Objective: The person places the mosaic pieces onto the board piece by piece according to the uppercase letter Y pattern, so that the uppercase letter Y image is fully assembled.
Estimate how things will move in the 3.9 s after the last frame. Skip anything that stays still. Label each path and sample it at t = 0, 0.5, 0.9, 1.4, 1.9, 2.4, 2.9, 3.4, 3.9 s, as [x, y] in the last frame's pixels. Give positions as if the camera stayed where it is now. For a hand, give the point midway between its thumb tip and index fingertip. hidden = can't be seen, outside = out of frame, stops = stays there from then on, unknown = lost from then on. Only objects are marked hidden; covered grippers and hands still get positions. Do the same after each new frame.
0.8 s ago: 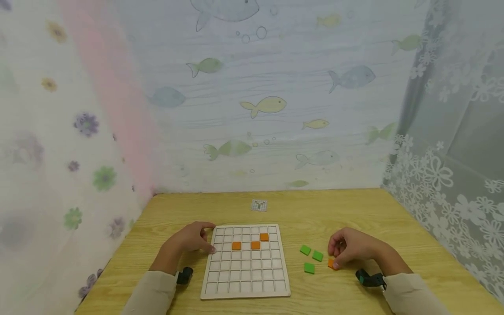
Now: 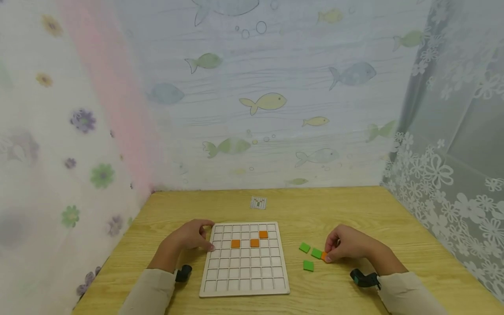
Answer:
orange square tile: [326, 256] [322, 255] [322, 255] [323, 256] [323, 255] [325, 248] [312, 233] [293, 225] [280, 220]
right hand: [323, 256] [320, 255] [321, 256] [321, 256] [322, 255] [324, 246] [307, 230] [292, 222] [278, 217]

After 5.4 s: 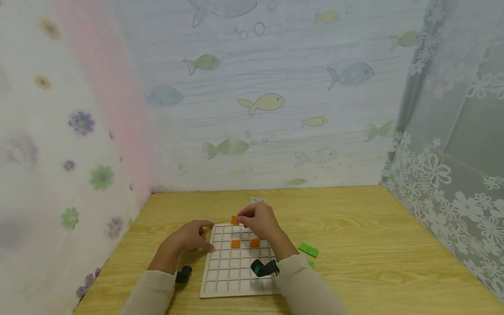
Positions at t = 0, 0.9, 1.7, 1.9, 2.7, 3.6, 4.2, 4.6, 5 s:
orange square tile: [235, 220] [227, 231] [227, 233] stops
right hand: [235, 218] [227, 229] [226, 230] [226, 231] [225, 234] [225, 235] [226, 233] [228, 229] [233, 227]

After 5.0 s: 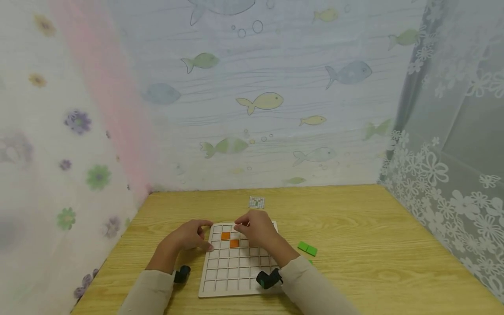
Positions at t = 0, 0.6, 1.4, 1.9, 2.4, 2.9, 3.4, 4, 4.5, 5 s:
green square tile: [303, 246] [303, 246] [303, 246] [302, 247] [302, 246] [301, 244] [299, 242] [295, 239] [288, 238] [280, 237]
right hand: [232, 226] [252, 227] [289, 232] [298, 244] [298, 246] [299, 245] [296, 242] [293, 237] [285, 234] [277, 235]

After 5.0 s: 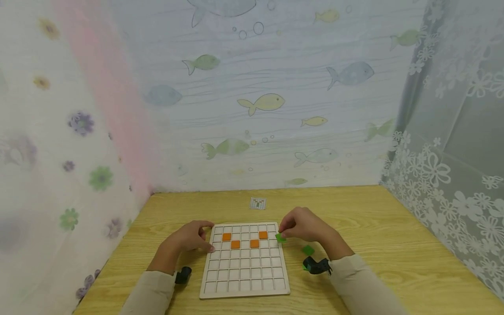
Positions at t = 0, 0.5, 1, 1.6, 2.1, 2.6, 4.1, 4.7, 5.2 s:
green square tile: [281, 238] [270, 238] [258, 241] [251, 246] [247, 248] [244, 249] [245, 253] stops
right hand: [278, 235] [267, 235] [256, 238] [249, 243] [245, 245] [243, 246] [244, 250] stops

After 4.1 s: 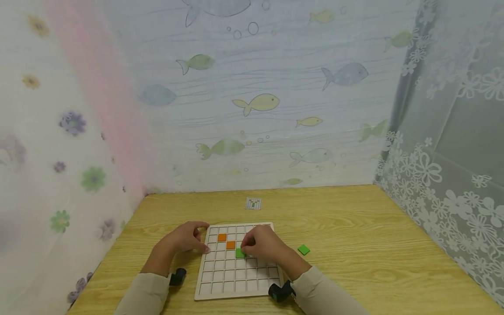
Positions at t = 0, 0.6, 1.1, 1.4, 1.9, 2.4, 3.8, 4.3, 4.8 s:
left hand: [208, 238] [208, 237] [208, 238] [208, 237] [206, 227] [207, 233] stops
right hand: [239, 250] [239, 251] [239, 251] [238, 250] [233, 240] [237, 241] [280, 242] [292, 245] [295, 247]

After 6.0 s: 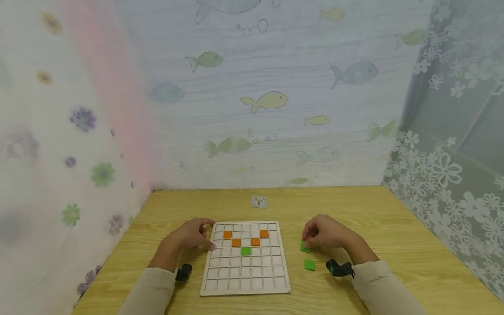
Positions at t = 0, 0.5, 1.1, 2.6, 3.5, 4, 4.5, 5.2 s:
green square tile: [306, 247] [299, 242] [285, 241] [259, 248] [250, 252] [247, 255] [246, 258] [247, 261]
right hand: [302, 244] [294, 238] [283, 238] [258, 245] [248, 250] [247, 253] [246, 254] [246, 259]

